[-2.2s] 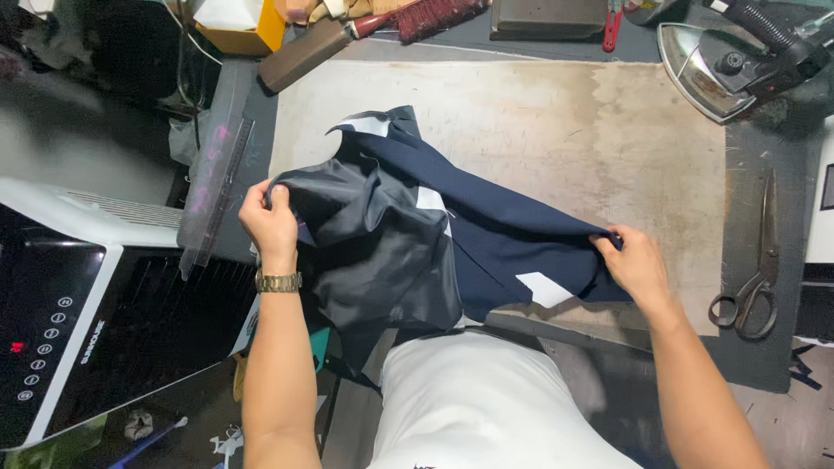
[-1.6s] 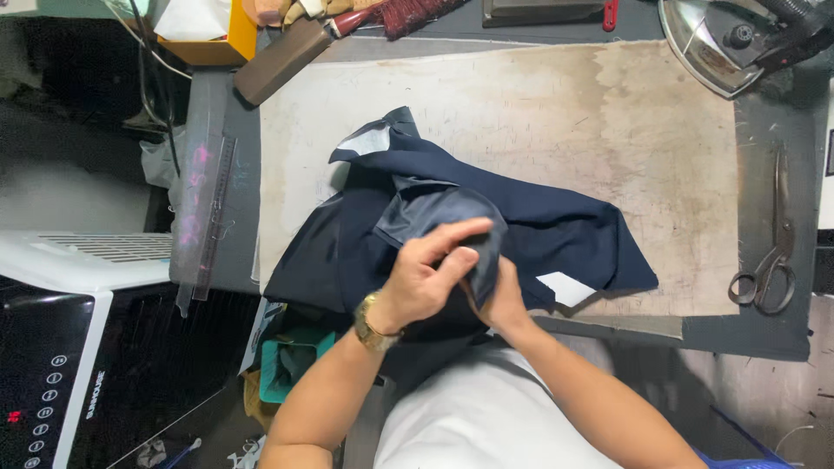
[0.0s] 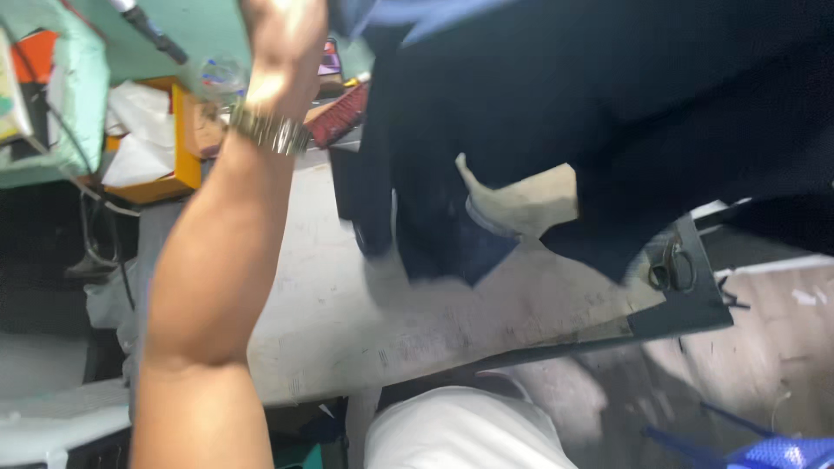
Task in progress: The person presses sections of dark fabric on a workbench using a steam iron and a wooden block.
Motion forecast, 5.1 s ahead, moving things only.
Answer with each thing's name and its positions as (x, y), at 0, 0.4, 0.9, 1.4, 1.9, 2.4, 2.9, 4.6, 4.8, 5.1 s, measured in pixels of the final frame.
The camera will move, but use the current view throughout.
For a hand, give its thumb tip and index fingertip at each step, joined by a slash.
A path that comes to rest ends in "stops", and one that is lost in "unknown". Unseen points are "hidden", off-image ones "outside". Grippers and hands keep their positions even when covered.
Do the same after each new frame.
navy jacket with gray lining: (560, 117) (529, 150) (373, 240) (403, 243) (409, 233) (404, 223) (394, 230) (422, 206) stops
steam iron with black handle: (582, 99) (582, 99) (582, 99) (582, 99) (582, 99) (582, 99) (582, 99) hidden (581, 104) (617, 176)
left hand: outside/(284, 10) (254, 136)/(256, 131) (191, 315)/(184, 314) (425, 313)/(424, 297) (394, 212)/(388, 197) (379, 183)/(370, 180) (393, 283)/(375, 257) (524, 271)/(526, 251) (521, 269)/(524, 255) (506, 258)/(508, 242)
right hand: (683, 322)/(646, 275) (391, 400)/(338, 372) (505, 258)/(510, 250) (556, 271)/(565, 255) (482, 195)/(479, 167) (498, 160)/(501, 139) (491, 338)/(491, 317) unknown

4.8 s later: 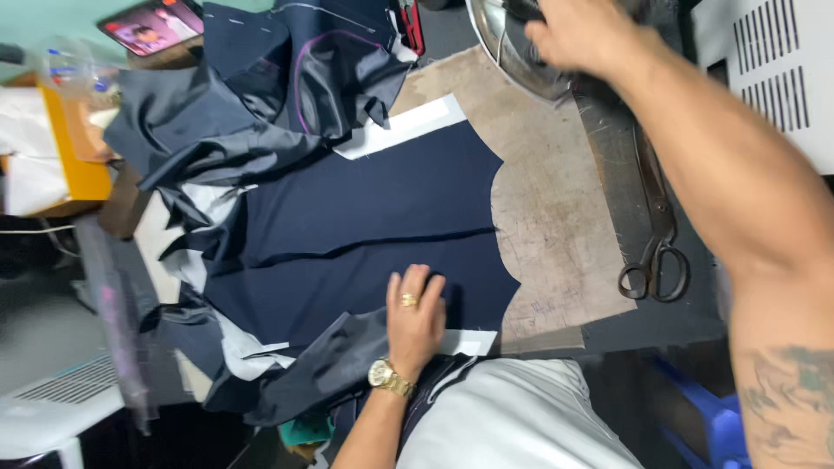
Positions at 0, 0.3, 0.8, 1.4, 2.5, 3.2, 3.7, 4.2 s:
navy jacket with gray lining: (326, 221) (326, 221) (326, 221) (318, 242) stops
steam iron with black handle: (541, 39) (576, 164) (582, 181) stops
left hand: (435, 299)/(441, 280) (421, 283)/(423, 265) (462, 242)/(462, 224) (474, 266)/(453, 210) (466, 249)/(464, 232) (466, 242)/(462, 229) (460, 248)/(461, 232) (465, 252)/(471, 233)
right hand: (528, 30)/(547, 11) (573, 147)/(593, 98) (514, 246)/(510, 237) (480, 231)/(476, 217) (477, 227)/(467, 221) (472, 235)/(461, 218) (466, 259)/(467, 225) (469, 257)/(470, 221)

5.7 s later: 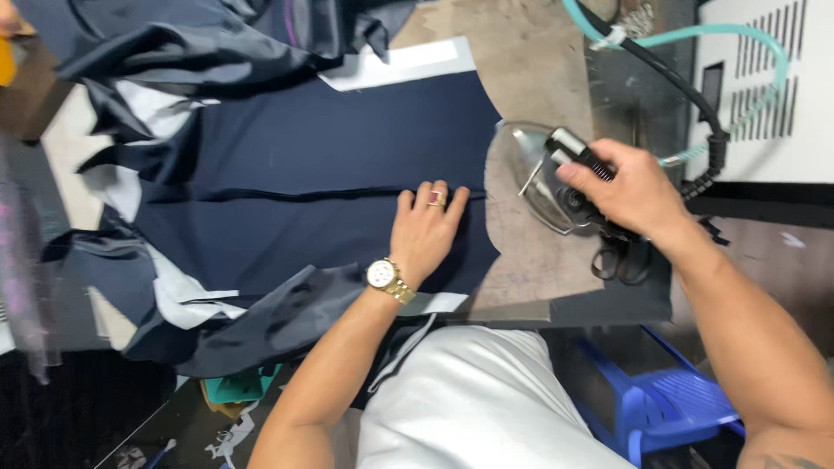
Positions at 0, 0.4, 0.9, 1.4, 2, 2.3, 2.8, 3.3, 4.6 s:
navy jacket with gray lining: (287, 176) (287, 176) (287, 176) (287, 176) (287, 176) (285, 181) (288, 180) (289, 182) (266, 202)
steam iron with black handle: (573, 182) (551, 211) (542, 205) (510, 199) (481, 198) (487, 196) (461, 195) (428, 192) (263, 202)
left hand: (447, 210)/(462, 190) (450, 214)/(462, 192) (477, 245)/(477, 161) (397, 237)/(380, 160) (392, 221)/(387, 165) (402, 151)/(415, 135) (371, 236)/(373, 224) (326, 225)/(313, 162) (157, 203)/(166, 189)
right hand: (563, 169)/(574, 170) (530, 222)/(561, 213) (519, 216)/(549, 204) (485, 219)/(519, 199) (458, 222)/(489, 194) (463, 219)/(491, 189) (433, 220)/(470, 199) (389, 218)/(425, 199) (210, 217)/(253, 193)

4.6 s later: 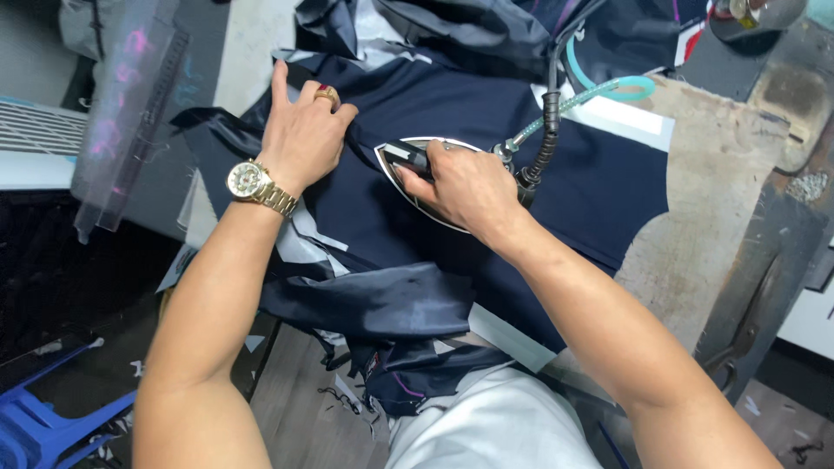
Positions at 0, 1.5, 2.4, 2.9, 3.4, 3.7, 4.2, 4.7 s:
navy jacket with gray lining: (424, 176) (489, 128) (475, 129) (462, 143) (443, 156) stops
steam iron with black handle: (443, 180) (440, 183) (444, 180) (443, 186) (494, 190) (481, 182) (464, 182) (469, 184)
dark brown rectangular pressing block: hidden hidden outside outside (428, 37) (357, 79) (370, 141) (372, 144)
left hand: (330, 127)/(344, 118) outside outside outside unknown
right hand: (401, 172)/(442, 167) (392, 178)/(431, 174) (394, 180)/(432, 179) (392, 184)/(432, 178) (459, 191)/(492, 191) (442, 183)/(478, 182) (421, 181)/(457, 182) (425, 181)/(459, 181)

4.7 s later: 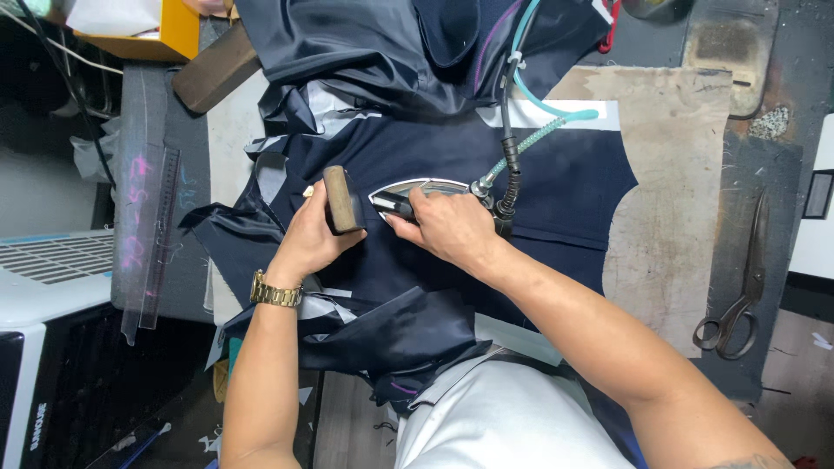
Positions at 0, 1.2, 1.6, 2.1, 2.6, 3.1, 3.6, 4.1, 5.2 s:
steam iron with black handle: (437, 211) (713, 225) (714, 230) (714, 230) (714, 230) (714, 230) (714, 230) (714, 230) (628, 246)
dark brown rectangular pressing block: (341, 201) (390, 206) (382, 206) (382, 206) (384, 205) (398, 178) (366, 200) stops
left hand: (366, 238)/(341, 179) (385, 235)/(387, 189) (481, 286)/(490, 271) (490, 303)/(496, 292) (434, 232)/(438, 204) (396, 215)/(422, 160) (424, 228)/(431, 204) (515, 276)/(524, 261) (542, 318)/(549, 307)
right hand: (391, 222)/(424, 213) (694, 203)/(733, 186) (551, 263)/(560, 213) (560, 290)/(565, 261) (540, 276)/(548, 256) (515, 248)/(530, 218) (518, 247)/(534, 216) (614, 233)/(629, 215) (611, 258)/(631, 247)

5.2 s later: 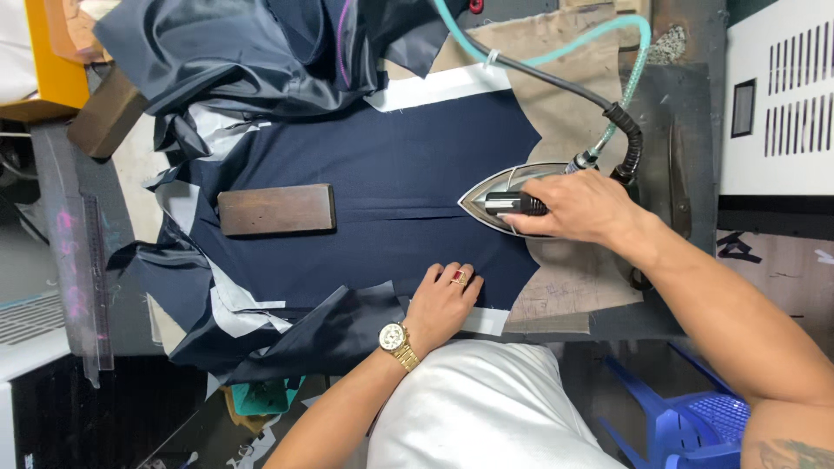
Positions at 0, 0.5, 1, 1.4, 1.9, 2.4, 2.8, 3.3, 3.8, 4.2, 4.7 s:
steam iron with black handle: (532, 203) (484, 211) (476, 208) (471, 208) (404, 210) (417, 206) (494, 205) (389, 210) (364, 209) (371, 212) (386, 209)
dark brown rectangular pressing block: (276, 210) (276, 210) (327, 156) (339, 139) (339, 139) (339, 139) (339, 139) (339, 139) (339, 139) (339, 139) (346, 139)
left hand: (474, 291)/(479, 278) (363, 240)/(360, 211) (347, 180)/(355, 139) (332, 228)/(310, 192) (293, 235)/(264, 208) (287, 237)/(262, 212) (286, 237)/(262, 213) (275, 237)/(257, 218) (253, 243)/(251, 230) (256, 229)/(261, 219) (350, 166)/(352, 117)
right hand: (508, 220)/(534, 204) (462, 231)/(483, 201) (457, 227)/(473, 195) (451, 226)/(475, 200) (370, 232)/(397, 211) (378, 229)/(408, 210) (473, 223)/(500, 202) (357, 234)/(382, 212) (324, 233)/(355, 212) (336, 233)/(368, 213) (352, 228)/(389, 211)

